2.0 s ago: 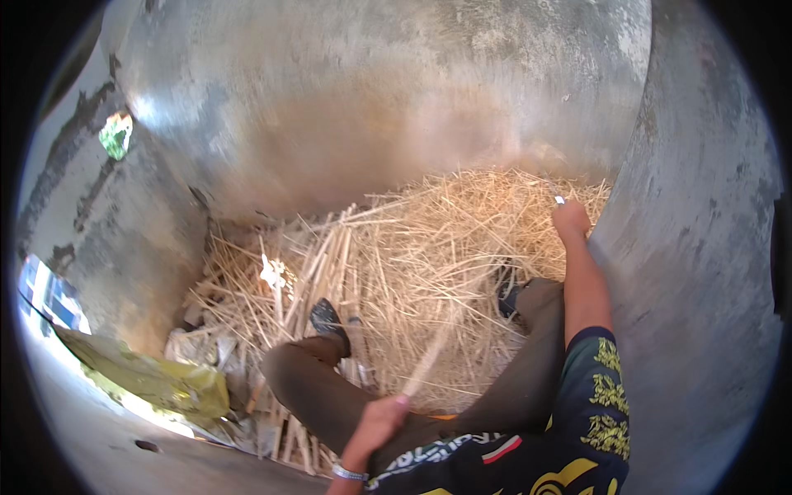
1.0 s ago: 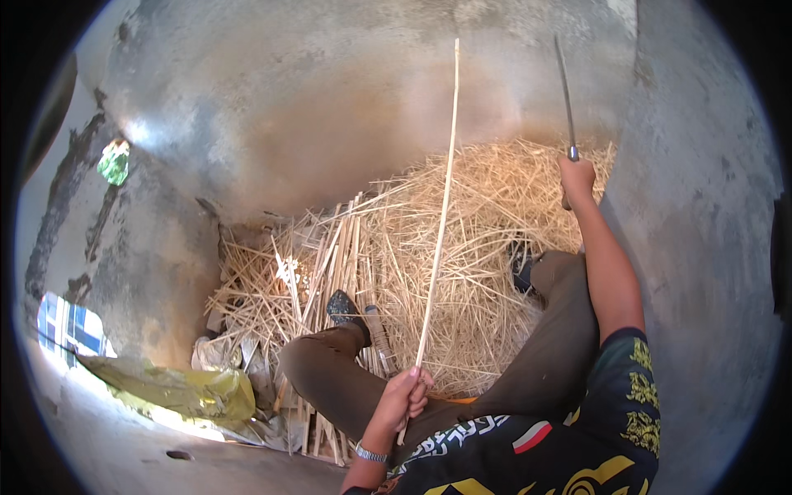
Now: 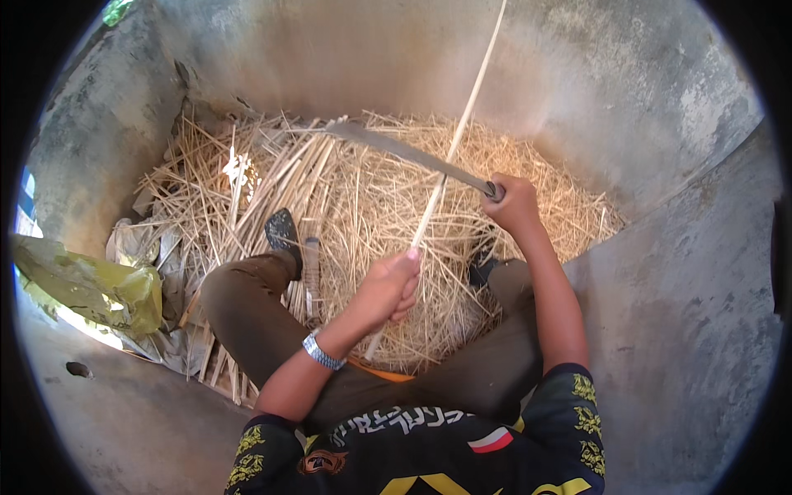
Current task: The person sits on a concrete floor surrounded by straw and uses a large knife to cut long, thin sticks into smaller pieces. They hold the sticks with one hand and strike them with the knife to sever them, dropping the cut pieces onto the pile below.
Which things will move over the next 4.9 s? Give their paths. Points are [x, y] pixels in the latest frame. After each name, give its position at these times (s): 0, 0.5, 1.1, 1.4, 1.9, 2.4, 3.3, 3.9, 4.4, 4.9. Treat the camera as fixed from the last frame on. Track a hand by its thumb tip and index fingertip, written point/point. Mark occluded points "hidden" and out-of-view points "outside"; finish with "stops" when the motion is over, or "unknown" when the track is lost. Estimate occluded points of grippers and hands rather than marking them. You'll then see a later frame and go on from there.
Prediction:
large machete knife with curved wooden handle: [433, 163] [396, 211] [391, 201] [405, 186] [418, 165] [410, 203] [468, 178] [488, 159] [537, 150] [509, 145]
long thin bamboo stick: [443, 176] [428, 192] [423, 186] [419, 187] [413, 211] [426, 216] [478, 208] [457, 220] [495, 208] [427, 231]
left hand: [414, 252]/[410, 280] [412, 254]/[412, 280] [410, 264]/[417, 277] [411, 266]/[419, 279] [414, 271]/[420, 284] [425, 285]/[428, 300] [431, 311]/[429, 332] [426, 305]/[422, 329] [423, 324]/[413, 348] [345, 349]/[338, 374]
right hand: [481, 195]/[491, 197] [464, 209]/[474, 213] [463, 214]/[468, 214] [465, 211]/[471, 213] [472, 206]/[481, 208] [472, 204]/[481, 207] [513, 184]/[520, 186] [522, 196]/[526, 200] [554, 186]/[556, 191] [536, 188]/[540, 193]

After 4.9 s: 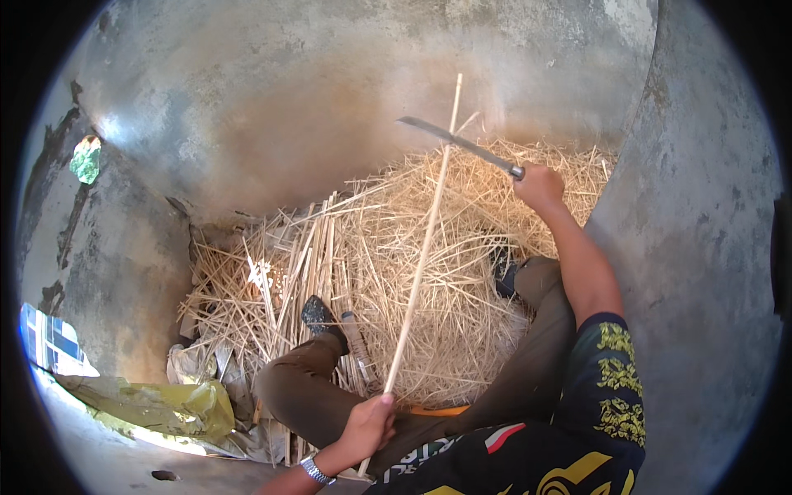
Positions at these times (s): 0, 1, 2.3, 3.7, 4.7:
large machete knife with curved wooden handle: [474, 150] [469, 151] [543, 105] [428, 233] [444, 196]
long thin bamboo stick: [421, 270] [361, 249] [403, 224] [398, 282] [403, 285]
left hand: [384, 398]/[385, 421] [282, 414]/[278, 439] [323, 411]/[324, 435] [403, 302]/[405, 314] [411, 329]/[413, 344]
right hand: [517, 176]/[524, 179] [522, 166]/[525, 169] [519, 122]/[506, 139] [475, 196]/[483, 196] [499, 198]/[502, 195]

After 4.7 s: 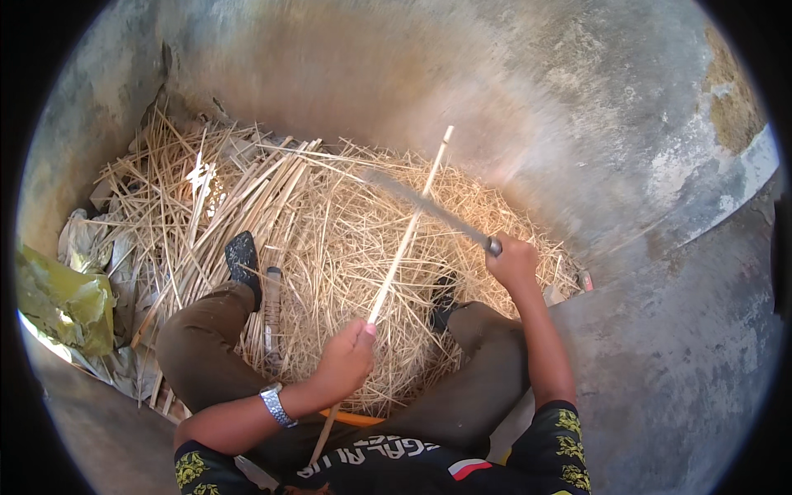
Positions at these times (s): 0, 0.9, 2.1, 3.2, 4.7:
large machete knife with curved wooden handle: [445, 217] [412, 266] [549, 220] [520, 192] [386, 266]
long thin bamboo stick: [387, 285] [384, 313] [391, 284] [378, 286] [387, 298]
left hand: [377, 332]/[372, 348] [374, 346]/[372, 360] [377, 339]/[377, 354] [366, 310]/[366, 336] [381, 309]/[378, 334]
right hand: [492, 248]/[496, 246] [468, 256]/[471, 257] [540, 261]/[543, 265] [512, 238]/[514, 248] [446, 247]/[450, 247]

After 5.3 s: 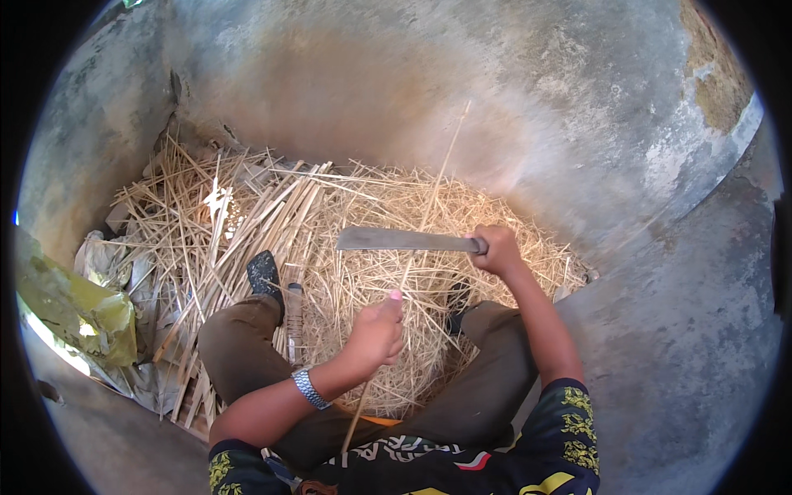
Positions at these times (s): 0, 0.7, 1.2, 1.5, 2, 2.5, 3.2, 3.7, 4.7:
large machete knife with curved wooden handle: [424, 241] [483, 207] [415, 232] [411, 216] [435, 216] [465, 200] [529, 182] [439, 185] [470, 206]
long thin bamboo stick: [403, 280] [391, 272] [392, 265] [378, 266] [406, 289] [421, 283] [424, 264] [398, 257] [405, 287]
left hand: [397, 291]/[397, 321] [389, 288]/[390, 318] [386, 278]/[386, 311] [378, 279]/[379, 309] [401, 298]/[400, 324] [415, 303]/[412, 333] [416, 283]/[424, 311] [397, 262]/[403, 280] [403, 293]/[405, 310]
right hand: [472, 239]/[479, 241] [484, 220]/[487, 230] [465, 243]/[473, 241] [461, 226]/[467, 227] [480, 232]/[489, 237] [498, 222]/[503, 224] [527, 220]/[533, 224] [491, 211]/[497, 214] [479, 218]/[487, 228]

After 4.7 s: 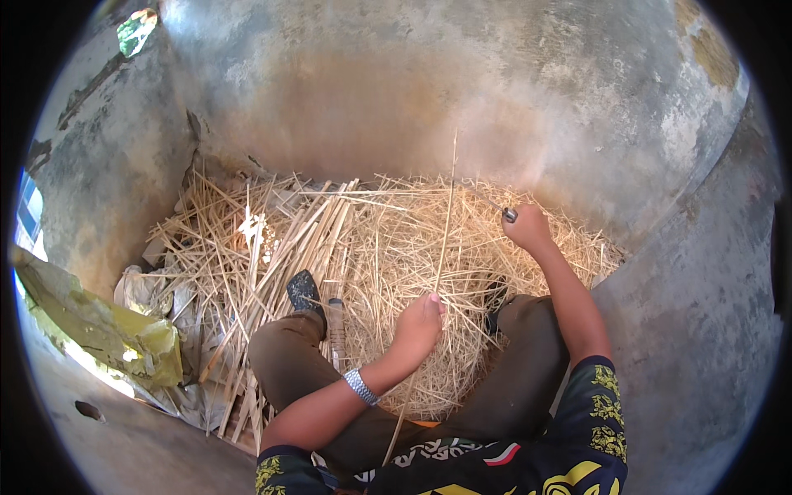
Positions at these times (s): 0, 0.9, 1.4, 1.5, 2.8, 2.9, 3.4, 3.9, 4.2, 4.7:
large machete knife with curved wooden handle: [495, 204] [449, 221] [451, 236] [511, 202] [444, 244] [443, 222] [450, 224] [473, 194] [453, 197] [501, 176]
long thin bamboo stick: [437, 290] [425, 281] [432, 276] [441, 281] [428, 274] [425, 272] [438, 288] [435, 287] [424, 281] [451, 281]
left hand: [436, 295]/[439, 312] [428, 289]/[429, 305] [434, 290]/[434, 306] [441, 295]/[441, 312] [426, 305]/[426, 321] [426, 309]/[426, 324] [433, 323]/[431, 337] [429, 322]/[427, 336] [420, 317]/[420, 330] [438, 331]/[435, 346]
right hand: [505, 215]/[514, 224] [494, 230]/[502, 232] [498, 224]/[506, 226] [505, 214]/[513, 219] [491, 225]/[496, 226] [494, 214]/[501, 220] [504, 223]/[510, 225] [508, 217]/[518, 225] [493, 217]/[502, 221] [522, 211]/[528, 222]

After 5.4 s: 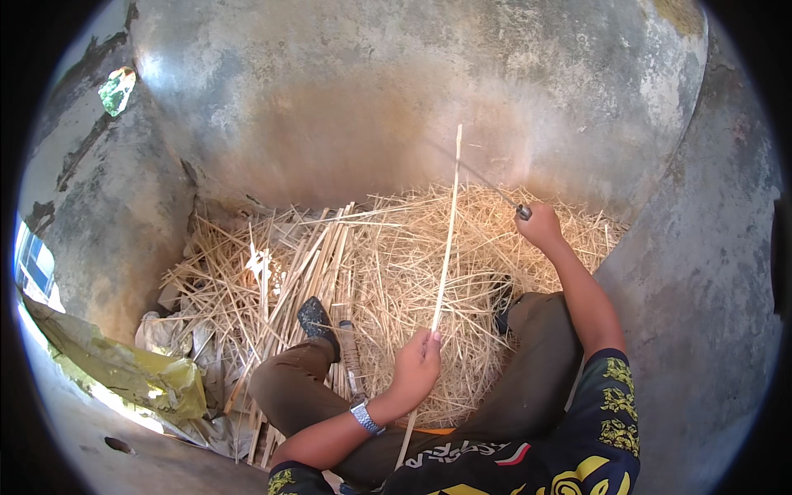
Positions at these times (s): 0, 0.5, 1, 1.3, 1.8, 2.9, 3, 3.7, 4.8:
large machete knife with curved wooden handle: [491, 187] [500, 168] [473, 229] [496, 206] [533, 194] [462, 200] [460, 202] [443, 211] [541, 200]
long thin bamboo stick: [441, 293] [462, 300] [455, 306] [459, 317] [465, 278] [432, 288] [430, 290] [430, 301] [476, 278]
left hand: [437, 335]/[437, 350] [451, 346]/[450, 361] [446, 348]/[446, 364] [453, 350]/[452, 364] [450, 348]/[450, 360] [431, 297]/[427, 291] [430, 298]/[427, 290] [428, 310]/[421, 297] [421, 356]/[417, 366]
right hand: [519, 215]/[526, 223] [525, 205]/[531, 212] [522, 223]/[526, 223] [523, 227]/[530, 228] [544, 225]/[549, 224] [444, 218]/[444, 225] [444, 220]/[443, 226] [434, 223]/[434, 233] [520, 206]/[518, 214]

